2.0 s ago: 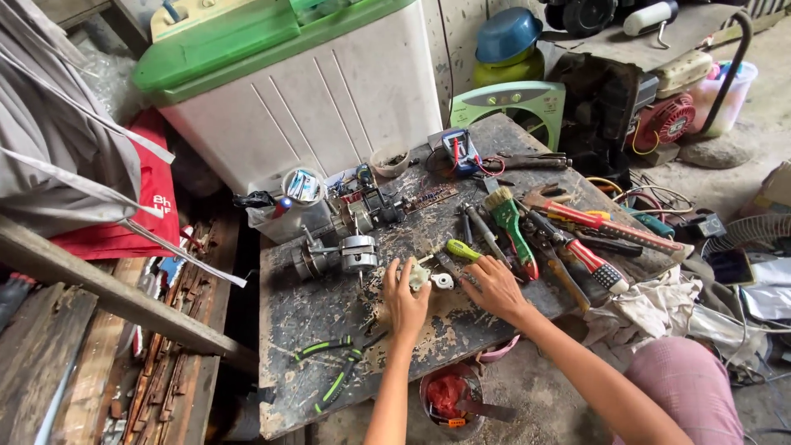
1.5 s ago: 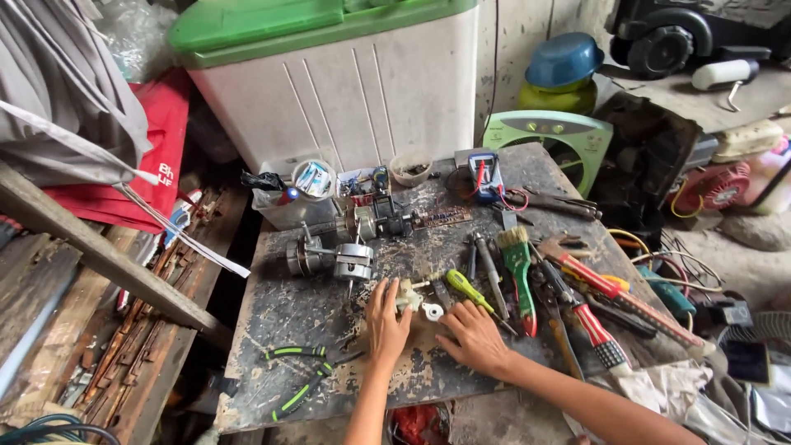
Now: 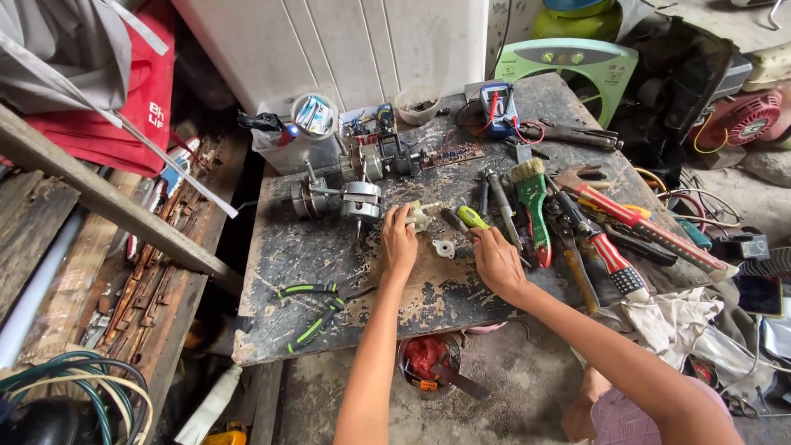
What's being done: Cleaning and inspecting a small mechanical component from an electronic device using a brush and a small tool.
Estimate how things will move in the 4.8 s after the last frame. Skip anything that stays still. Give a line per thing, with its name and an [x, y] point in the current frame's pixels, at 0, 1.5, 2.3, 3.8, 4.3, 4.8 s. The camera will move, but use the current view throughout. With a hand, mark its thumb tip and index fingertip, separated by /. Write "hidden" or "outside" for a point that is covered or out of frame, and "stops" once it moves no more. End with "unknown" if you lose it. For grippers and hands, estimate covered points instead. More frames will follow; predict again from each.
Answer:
small dark brush with pinkish handle: [462, 227] [478, 214] [481, 214] [464, 220] [460, 216] [457, 217]
left hand: [410, 223]/[410, 202] [417, 225]/[411, 215] [428, 222]/[412, 218] [420, 225]/[410, 206] stops
right hand: [477, 239]/[473, 230] [491, 223]/[487, 217] [496, 204]/[495, 203] [470, 216]/[466, 211] [476, 208]/[469, 202] [468, 214]/[464, 208]

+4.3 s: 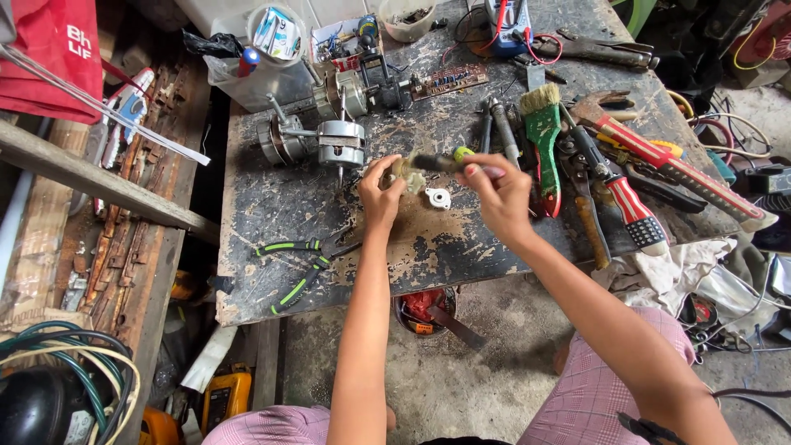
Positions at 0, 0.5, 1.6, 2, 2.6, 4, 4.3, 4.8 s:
small dark brush with pinkish handle: [455, 166] [453, 168] [471, 160] [450, 178] [468, 163] [463, 174] stops
right hand: [473, 161]/[465, 154] [462, 170]/[458, 162] [483, 156]/[476, 150] [463, 178]/[457, 172] [478, 168]/[471, 162] [485, 163]/[476, 160] stops

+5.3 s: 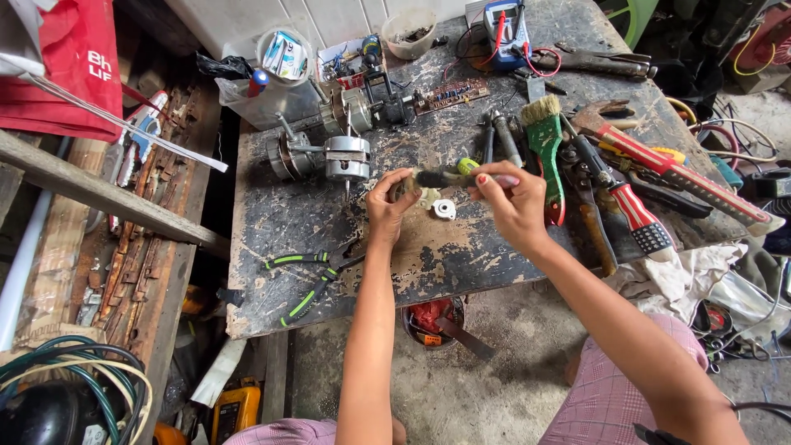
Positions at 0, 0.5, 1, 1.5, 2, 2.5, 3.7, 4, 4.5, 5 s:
cream plastic gearbox housing: [413, 187] [416, 181] [415, 178] [415, 183] [416, 189] [413, 187] [395, 188] [389, 188] stops
small dark brush with pinkish handle: [463, 180] [471, 179] [483, 162] [469, 173] [450, 193] [453, 183] [455, 186] [452, 187] [484, 164] [483, 172]
left hand: [425, 189]/[413, 171] [420, 185]/[410, 167] [413, 178]/[403, 163] [418, 177]/[407, 165] [417, 173]/[411, 170] [410, 170]/[407, 171] [370, 170]/[388, 174] [365, 171]/[385, 171] [357, 175]/[379, 170] [355, 176]/[375, 173]
right hand: [481, 173]/[473, 169] [487, 168]/[478, 166] [505, 155]/[497, 152] [484, 169]/[478, 163] [461, 194]/[457, 188] [459, 192]/[454, 187] [463, 188]/[456, 183] [463, 187]/[457, 182] [504, 158]/[497, 153] [503, 159]/[494, 159]

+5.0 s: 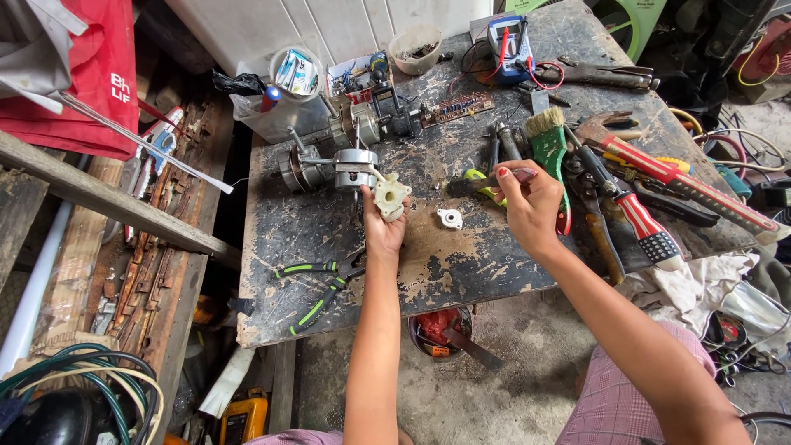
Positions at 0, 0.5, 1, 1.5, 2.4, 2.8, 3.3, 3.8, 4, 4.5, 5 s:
cream plastic gearbox housing: [391, 195] [398, 194] [408, 187] [413, 197] [416, 198] [414, 197] [412, 190] stops
small dark brush with pinkish handle: [486, 182] [485, 180] [484, 166] [463, 189] [478, 174] [471, 184] [464, 193] stops
left hand: [362, 186]/[380, 183] [385, 185]/[387, 179] [422, 190]/[397, 171] [426, 203]/[406, 174] [427, 206]/[407, 172] [428, 202]/[407, 173] [429, 196]/[408, 175] stops
right hand: [505, 169]/[496, 169] [495, 175]/[490, 171] [501, 169]/[492, 163] [479, 189]/[473, 183] [497, 175]/[488, 170] [492, 180]/[483, 175] [483, 185]/[475, 184] stops

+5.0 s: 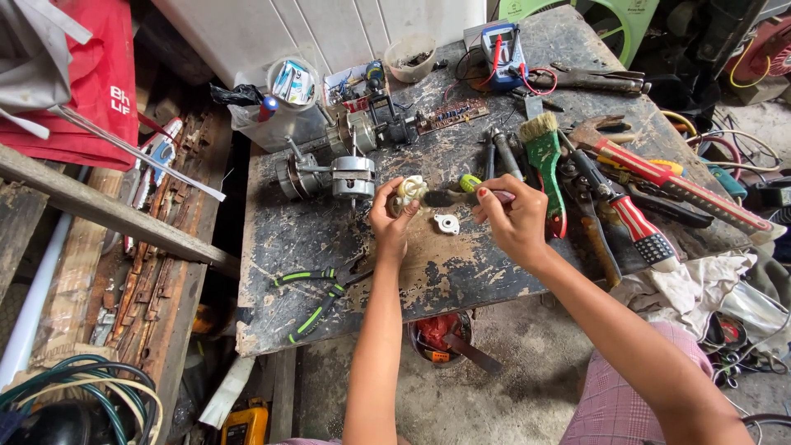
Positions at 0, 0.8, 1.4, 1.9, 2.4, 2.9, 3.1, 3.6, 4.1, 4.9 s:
cream plastic gearbox housing: [410, 192] [420, 198] [423, 200] [424, 199] [423, 203] [419, 199] [416, 194] [420, 197] [421, 197] [414, 195]
small dark brush with pinkish handle: [465, 198] [480, 176] [474, 178] [475, 178] [464, 187] [475, 187] [471, 190] [475, 184] [463, 199] [447, 207]
left hand: [426, 198]/[406, 177] [427, 203]/[414, 178] [430, 209]/[418, 179] [432, 211]/[419, 180] [430, 210]/[417, 179] [429, 203]/[413, 175] [425, 198]/[409, 174] [429, 199]/[411, 175] [430, 199]/[415, 178] [410, 194]/[402, 178]
right hand: [481, 192]/[474, 191] [499, 174]/[492, 169] [492, 177]/[487, 171] [485, 185]/[478, 180] [481, 187]/[476, 181] [490, 180]/[485, 175] [489, 182]/[483, 178] [491, 177]/[485, 173] [478, 197]/[471, 192] [468, 216]/[461, 218]

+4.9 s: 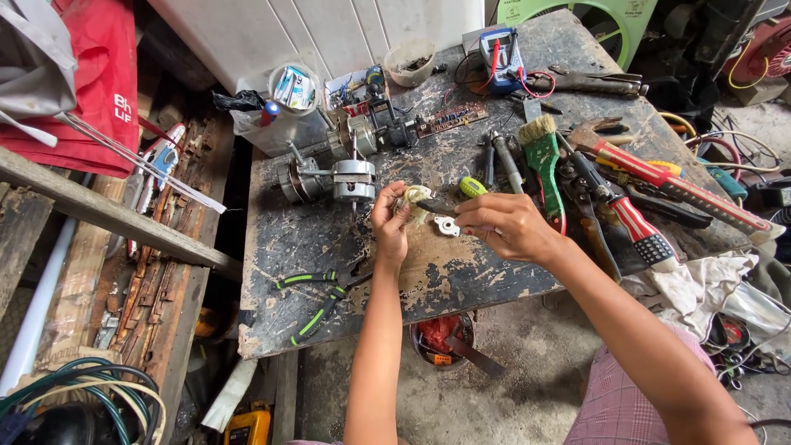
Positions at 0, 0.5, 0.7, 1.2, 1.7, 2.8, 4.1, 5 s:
small dark brush with pinkish handle: [447, 210] [467, 201] [466, 203] [486, 189] [478, 189] [475, 188] [468, 187] [476, 180]
right hand: [468, 219]/[461, 221] [482, 204]/[477, 203] [484, 203]/[479, 200] [521, 171]/[516, 169] [499, 179]/[497, 177] [497, 177]/[493, 177] [492, 179]/[487, 176] [499, 174]/[494, 172]

